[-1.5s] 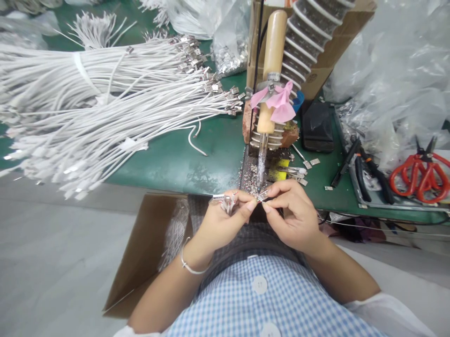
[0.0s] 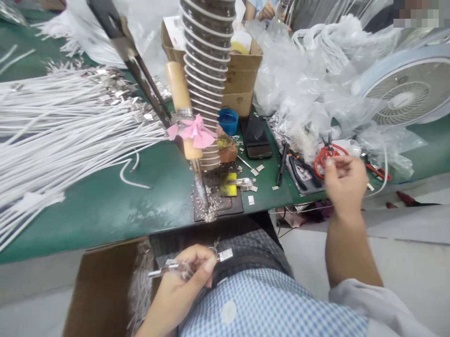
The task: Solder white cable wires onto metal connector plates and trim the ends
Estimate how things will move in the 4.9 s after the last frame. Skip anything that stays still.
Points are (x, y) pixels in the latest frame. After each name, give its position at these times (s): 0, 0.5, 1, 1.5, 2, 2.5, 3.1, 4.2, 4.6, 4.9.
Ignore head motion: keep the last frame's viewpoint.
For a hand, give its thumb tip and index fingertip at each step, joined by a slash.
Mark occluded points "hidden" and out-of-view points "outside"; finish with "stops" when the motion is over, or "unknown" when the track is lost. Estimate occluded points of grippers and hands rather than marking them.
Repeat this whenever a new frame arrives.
small bunch of white USB cables: (184, 270) (185, 280) (183, 280) (178, 284) (163, 285) (132, 306) (137, 316) outside outside outside
red-handled scissors: (328, 157) (333, 162) (246, 267) (241, 273) (224, 268) (202, 284) (205, 286) (223, 284) (224, 286) (228, 299)
left hand: (211, 259)/(210, 272) (207, 262)/(208, 274) (205, 256)/(207, 259) (203, 259)/(206, 261) (189, 263)/(196, 270) (162, 274)/(175, 275) (162, 282)/(178, 276) (179, 289)/(185, 292) (178, 290)/(183, 295) (180, 293)/(184, 292)
right hand: (323, 164)/(327, 163) (325, 174)/(331, 171) (252, 280)/(235, 254) (244, 290)/(233, 270) (228, 276)/(224, 265) (194, 326)/(198, 290) (195, 317)/(200, 291) (228, 287)/(221, 280) (227, 296)/(221, 287) (231, 323)/(226, 304)

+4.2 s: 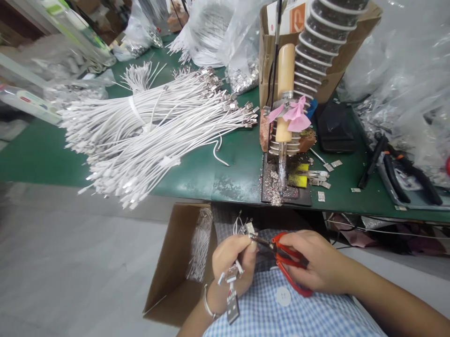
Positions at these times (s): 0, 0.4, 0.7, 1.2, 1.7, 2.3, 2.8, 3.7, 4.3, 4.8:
small bunch of white USB cables: (233, 270) (235, 271) (232, 268) (228, 249) (229, 246) (233, 250) (232, 254) (232, 254) (230, 251) (229, 244)
red-handled scissors: (285, 257) (287, 259) (293, 272) (279, 251) (274, 260) (288, 253) (289, 251) (290, 253) (285, 255) (277, 265)
left hand: (250, 244)/(255, 248) (251, 245)/(255, 249) (253, 247)/(257, 247) (245, 239)/(254, 246) (248, 235)/(255, 236) (253, 239)/(259, 243) (254, 242)/(258, 250) (253, 243)/(258, 244) (250, 243)/(257, 248) (246, 232)/(254, 239)
right hand: (288, 263)/(281, 253) (287, 269)/(282, 259) (294, 292)/(287, 275) (279, 253)/(275, 245) (265, 268)/(266, 257) (289, 256)/(283, 248) (289, 253)/(287, 250) (289, 253)/(287, 251) (283, 257)/(282, 253) (266, 275)/(270, 260)

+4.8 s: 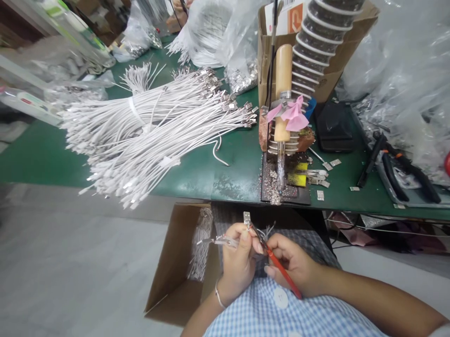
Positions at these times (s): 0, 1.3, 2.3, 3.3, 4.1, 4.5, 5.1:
small bunch of white USB cables: (229, 242) (230, 250) (233, 252) (231, 247) (241, 247) (252, 238) (258, 221)
red-handled scissors: (276, 263) (283, 253) (284, 255) (280, 265) (411, 185) (437, 166) (441, 165)
left hand: (245, 230)/(253, 238) (248, 239)/(259, 248) (253, 242)/(261, 254) (249, 239)/(257, 244) (263, 238)/(268, 236) (272, 227)/(276, 231) (279, 215)/(281, 221)
right hand: (265, 273)/(270, 259) (281, 255)/(281, 249) (283, 260)/(282, 254) (268, 276)/(271, 259) (388, 189)/(402, 180) (447, 182)/(431, 165) (299, 222)/(299, 224)

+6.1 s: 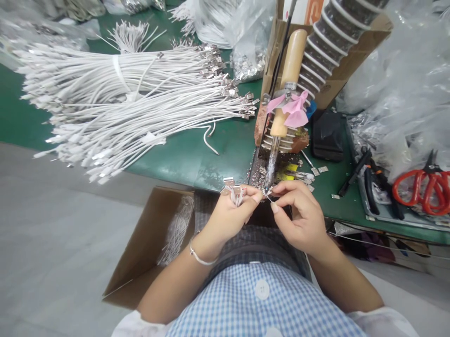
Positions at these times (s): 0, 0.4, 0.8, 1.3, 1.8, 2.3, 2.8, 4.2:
small bunch of white USB cables: (236, 195) (236, 195) (236, 195) (236, 207) (254, 242) (243, 241) (243, 248) (246, 259)
thin silver solder wire: (333, 234) (333, 234) (333, 235) (335, 236) (334, 234) (336, 236) (338, 234) (343, 233)
left hand: (259, 196)/(249, 212) (260, 195)/(250, 212) (259, 196)/(249, 211) (260, 207)/(258, 217) (274, 249)/(262, 255) (264, 237)/(266, 241) (259, 237)/(265, 238) (269, 248)/(269, 247)
right hand: (276, 206)/(278, 209) (275, 206)/(277, 209) (276, 206)/(278, 209) (278, 218)/(280, 221) (269, 242)/(265, 238) (273, 233)/(276, 239) (272, 231)/(275, 238) (276, 245)/(277, 250)

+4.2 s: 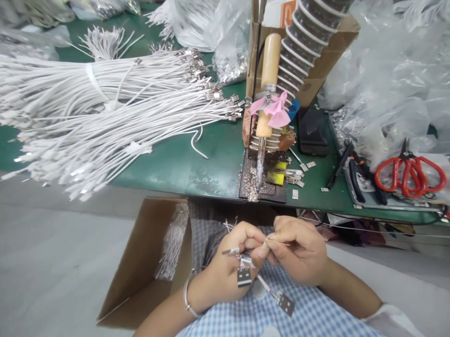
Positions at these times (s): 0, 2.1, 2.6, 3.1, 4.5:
small bunch of white USB cables: (243, 262) hidden (231, 246) (224, 251) (218, 247)
red-handled scissors: (398, 170) (409, 165) (342, 231) (279, 254) (273, 260)
right hand: (272, 244)/(273, 249) (388, 172)/(405, 167) (332, 230)/(333, 210) (276, 254)/(277, 249) (264, 265)/(265, 253)

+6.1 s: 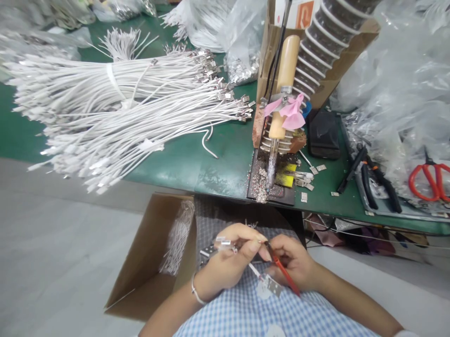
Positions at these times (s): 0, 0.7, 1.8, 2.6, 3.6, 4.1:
red-handled scissors: (280, 265) (287, 251) (282, 252) (289, 253) (282, 254) (282, 255)
left hand: (258, 244)/(263, 243) (260, 244)/(258, 249) (257, 241)/(258, 247) (261, 255)/(263, 258) (254, 239)/(256, 242) (257, 242)/(257, 243)
right hand: (269, 272)/(271, 257) (283, 252)/(284, 250) (278, 253)/(279, 246) (287, 249)/(286, 250) (278, 253)/(276, 244) (279, 254)/(277, 245)

